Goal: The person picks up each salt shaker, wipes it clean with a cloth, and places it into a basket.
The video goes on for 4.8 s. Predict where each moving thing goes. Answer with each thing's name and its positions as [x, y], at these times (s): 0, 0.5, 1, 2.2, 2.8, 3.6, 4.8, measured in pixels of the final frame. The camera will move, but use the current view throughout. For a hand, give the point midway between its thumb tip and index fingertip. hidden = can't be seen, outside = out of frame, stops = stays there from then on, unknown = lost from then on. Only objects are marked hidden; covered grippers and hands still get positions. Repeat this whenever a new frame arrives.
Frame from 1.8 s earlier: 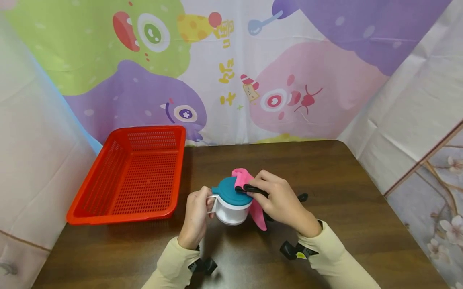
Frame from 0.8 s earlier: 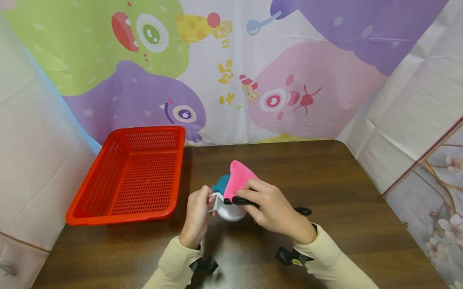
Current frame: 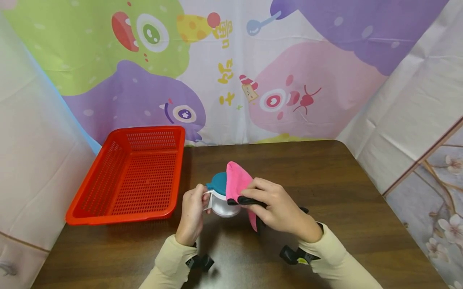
pink cloth with black trim: [242, 186] [250, 195] [260, 195] [266, 196] [269, 194] [272, 194] [275, 196]
right hand: [239, 198] [249, 191] [259, 179] [263, 176] [267, 173] stops

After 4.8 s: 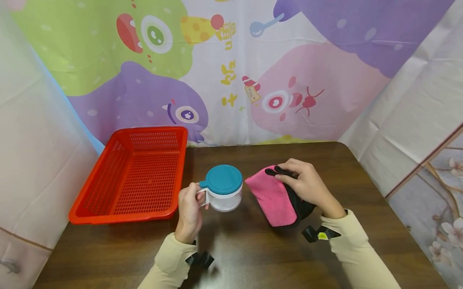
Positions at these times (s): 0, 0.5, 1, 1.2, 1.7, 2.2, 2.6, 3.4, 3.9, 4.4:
pink cloth with black trim: [276, 197] [277, 203] [279, 206] [279, 206] [281, 204] [283, 202] stops
right hand: [271, 173] [266, 179] [266, 180] [267, 179] [272, 175] [275, 172] [278, 172] [283, 172] [287, 172] [288, 173]

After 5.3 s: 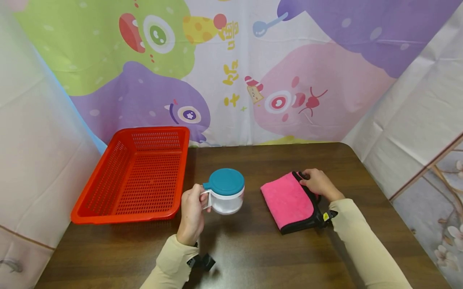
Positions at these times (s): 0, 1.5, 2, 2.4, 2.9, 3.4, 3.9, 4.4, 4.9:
clear salt shaker with teal lid: [226, 191] [225, 192] [224, 191] [220, 190] [217, 187] [213, 184] [208, 182] [203, 177] [199, 172]
left hand: [202, 192] [202, 192] [200, 192] [196, 190] [192, 188] [187, 185] [182, 183] [177, 179] [171, 174]
right hand: [295, 177] [302, 181] [302, 182] [303, 183] [302, 186] [303, 186] stops

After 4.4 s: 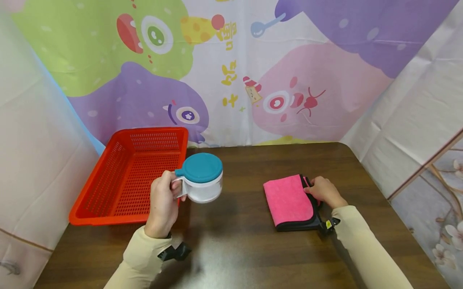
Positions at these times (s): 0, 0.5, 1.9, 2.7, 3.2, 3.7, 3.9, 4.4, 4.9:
clear salt shaker with teal lid: [202, 177] [198, 173] [181, 158] [168, 150] [161, 149] [156, 144] [154, 143] [151, 142] [146, 141]
left hand: [175, 179] [170, 175] [153, 160] [140, 154] [136, 152] [133, 150] [131, 150] [129, 146] [128, 146]

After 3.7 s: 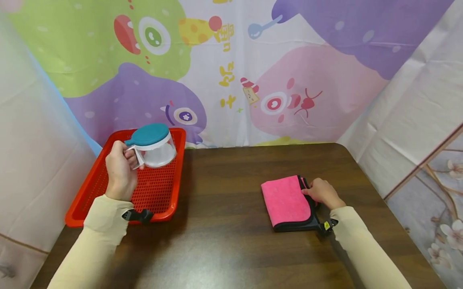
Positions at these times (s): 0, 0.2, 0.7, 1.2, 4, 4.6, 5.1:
clear salt shaker with teal lid: [153, 145] [152, 144] [148, 143] [143, 142] [151, 154] stops
left hand: [130, 151] [129, 151] [126, 147] [125, 147] [140, 148] stops

